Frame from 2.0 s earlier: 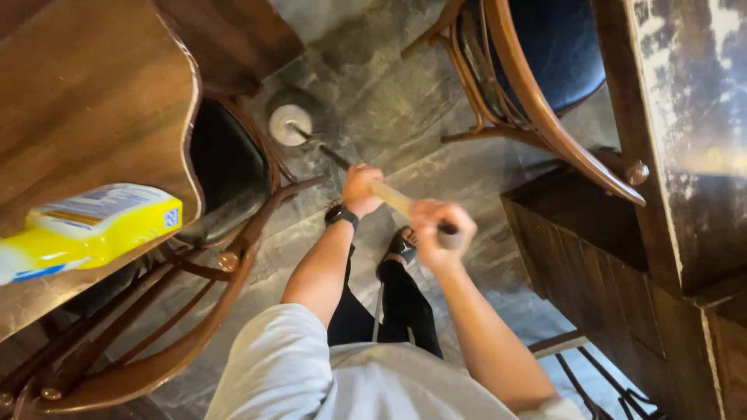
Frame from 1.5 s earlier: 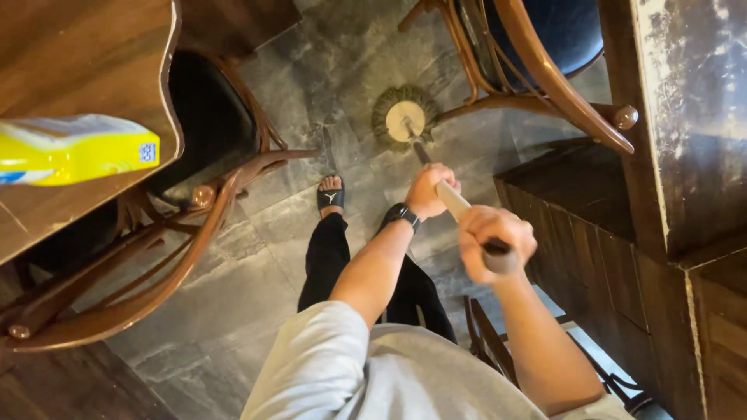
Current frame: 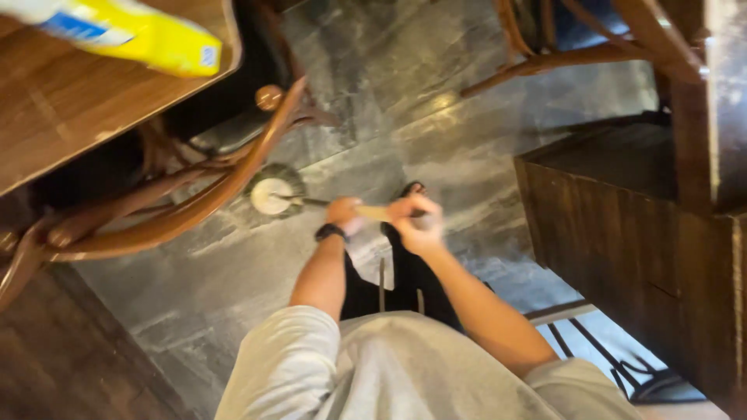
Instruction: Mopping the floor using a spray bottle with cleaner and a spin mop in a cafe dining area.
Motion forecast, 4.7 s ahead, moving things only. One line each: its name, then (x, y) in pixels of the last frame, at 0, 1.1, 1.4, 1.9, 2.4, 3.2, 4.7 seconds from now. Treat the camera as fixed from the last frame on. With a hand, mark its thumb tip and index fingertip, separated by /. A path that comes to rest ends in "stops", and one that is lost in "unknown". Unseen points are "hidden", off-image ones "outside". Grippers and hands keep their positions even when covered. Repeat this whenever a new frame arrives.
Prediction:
spin mop with white handle: (327, 205) (220, 283) (227, 286) (258, 327) (274, 331) (282, 336) (284, 325)
yellow spray bottle: (131, 33) (228, 279) (262, 364) (341, 390) (325, 389) (307, 391) (307, 391)
left hand: (364, 213)/(361, 208) (232, 275)/(229, 282) (240, 278)/(237, 283) (272, 326)/(269, 325) (291, 335)/(285, 331) (297, 344)/(294, 336) (298, 334)/(298, 326)

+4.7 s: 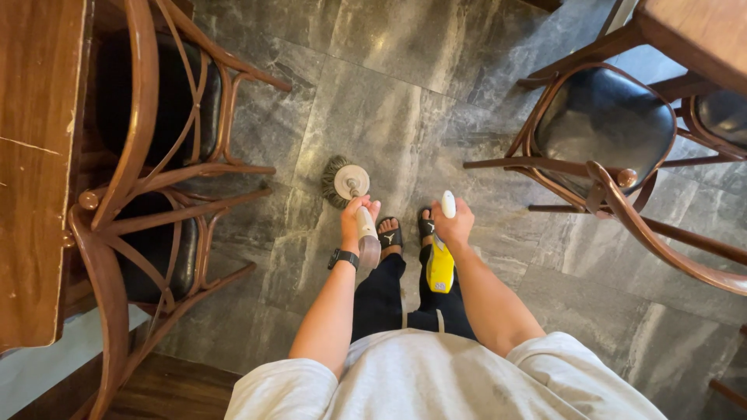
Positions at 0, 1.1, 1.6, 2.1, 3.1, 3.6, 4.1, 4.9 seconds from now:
spin mop with white handle: (360, 207) (363, 208) (361, 212) (439, 176) (473, 141) (456, 82) outside (409, 118)
yellow spray bottle: (441, 252) (438, 252) (443, 241) (609, 105) outside stops
left hand: (377, 204)/(371, 198) (383, 206)/(376, 201) (365, 205)/(366, 209) (460, 176)/(448, 183) (487, 138)/(483, 136) (465, 97)/(460, 98) (568, 17)/(556, 12) (438, 130)/(432, 125)
right hand: (433, 201)/(446, 207) (434, 202)/(443, 208) (437, 203)/(446, 205) (685, 70)/(705, 58) (618, 110)/(575, 71) (507, 82)/(516, 76) outside (458, 93)/(465, 87)

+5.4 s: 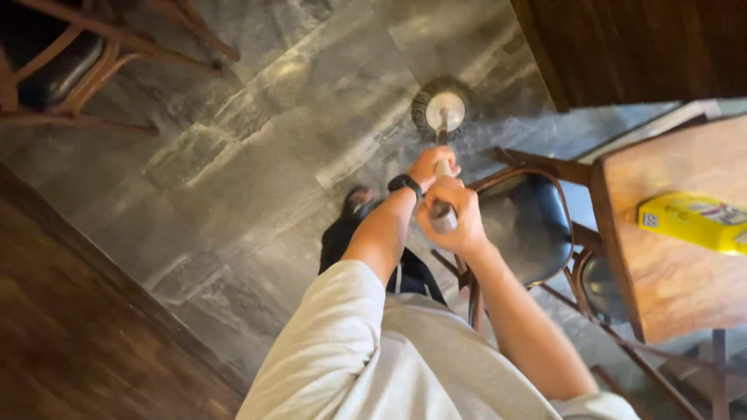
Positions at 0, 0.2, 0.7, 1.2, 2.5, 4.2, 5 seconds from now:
spin mop with white handle: (442, 157) (410, 181) (265, 255) (343, 231) (288, 328) outside outside
yellow spray bottle: (703, 223) (703, 223) (703, 223) (703, 223) (703, 223) outside outside
left hand: (457, 165)/(450, 165) (436, 187)/(428, 187) (317, 241)/(310, 252) (385, 229)/(381, 226) (323, 292)/(318, 288) outside outside
right hand: (422, 206)/(433, 207) (423, 227)/(431, 230) (300, 288)/(307, 288) (328, 297)/(332, 304) (274, 415)/(278, 412) outside outside

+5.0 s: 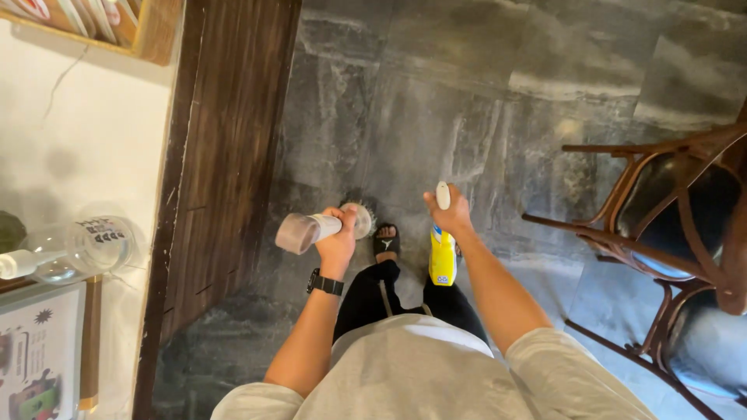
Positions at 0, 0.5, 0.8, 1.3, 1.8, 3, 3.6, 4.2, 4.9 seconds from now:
spin mop with white handle: (335, 223) (326, 220) (335, 216) (339, 219) (358, 217) (366, 213) (353, 219) (319, 235) (279, 265)
yellow spray bottle: (442, 243) (437, 256) (444, 265) (456, 271) (470, 280) (477, 278) (463, 271) (445, 255) (161, 163)
left hand: (353, 207)/(344, 222) (344, 200)/(336, 218) (351, 199)/(344, 216) (357, 200)/(350, 217) (376, 202)/(367, 215) (387, 198)/(376, 214) (372, 202)/(364, 216) (335, 217)/(331, 230) (287, 243)/(287, 256)
right hand: (425, 194)/(439, 194) (417, 207)/(427, 211) (415, 217)/(427, 217) (430, 221)/(441, 222) (452, 230)/(466, 233) (466, 235)/(481, 235) (444, 227)/(457, 223) (409, 217)/(421, 208) (34, 234)/(11, 200)

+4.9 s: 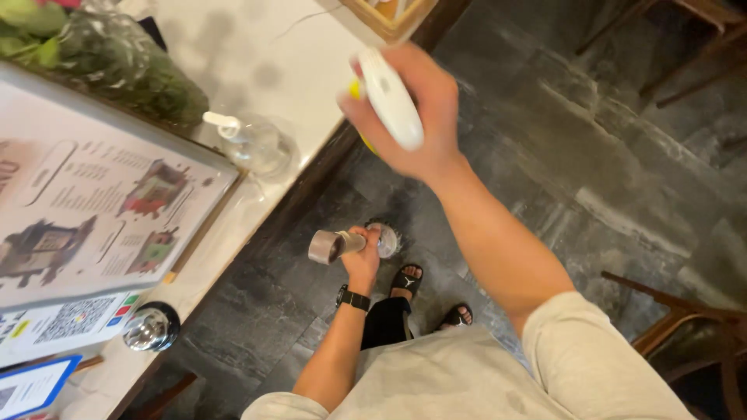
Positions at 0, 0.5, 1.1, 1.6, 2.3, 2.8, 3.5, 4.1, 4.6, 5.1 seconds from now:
spin mop with white handle: (360, 241) (358, 247) (495, 194) (639, 226) (519, 131) (675, 221) (492, 165) (617, 310) (479, 235) (547, 281)
yellow spray bottle: (379, 105) (313, 83) stops
left hand: (376, 227)/(369, 237) (375, 232)/(369, 245) (488, 214)/(482, 216) (625, 262)/(619, 259) (520, 167)/(516, 165) (663, 265)/(649, 257) (488, 203)/(484, 201) (605, 335)/(595, 328) (481, 270)/(479, 265) (549, 310)/(545, 306)

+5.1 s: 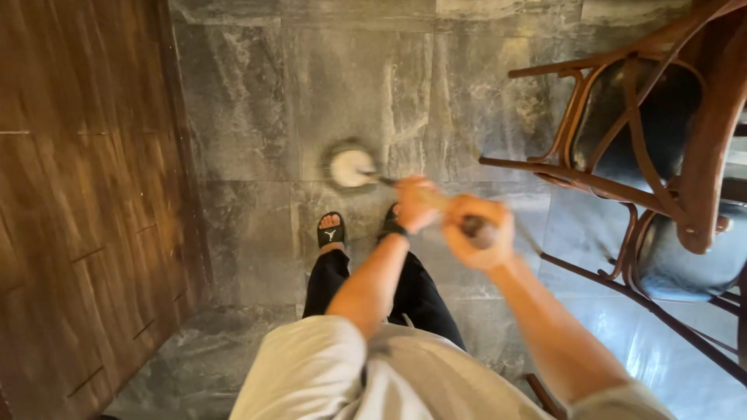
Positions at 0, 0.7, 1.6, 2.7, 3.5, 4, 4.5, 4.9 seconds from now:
spin mop with white handle: (399, 187) (339, 243) (157, 372) outside outside outside outside outside
yellow spray bottle: outside outside outside (424, 393) (421, 419) outside outside outside
left hand: (437, 195)/(431, 194) (369, 235)/(363, 236) (163, 349)/(170, 361) outside outside outside outside outside
right hand: (444, 223)/(450, 227) (344, 330)/(323, 289) outside (369, 392)/(380, 380) (365, 416)/(381, 396) (430, 402)/(443, 398) (477, 406)/(490, 405) (505, 418)/(520, 414)

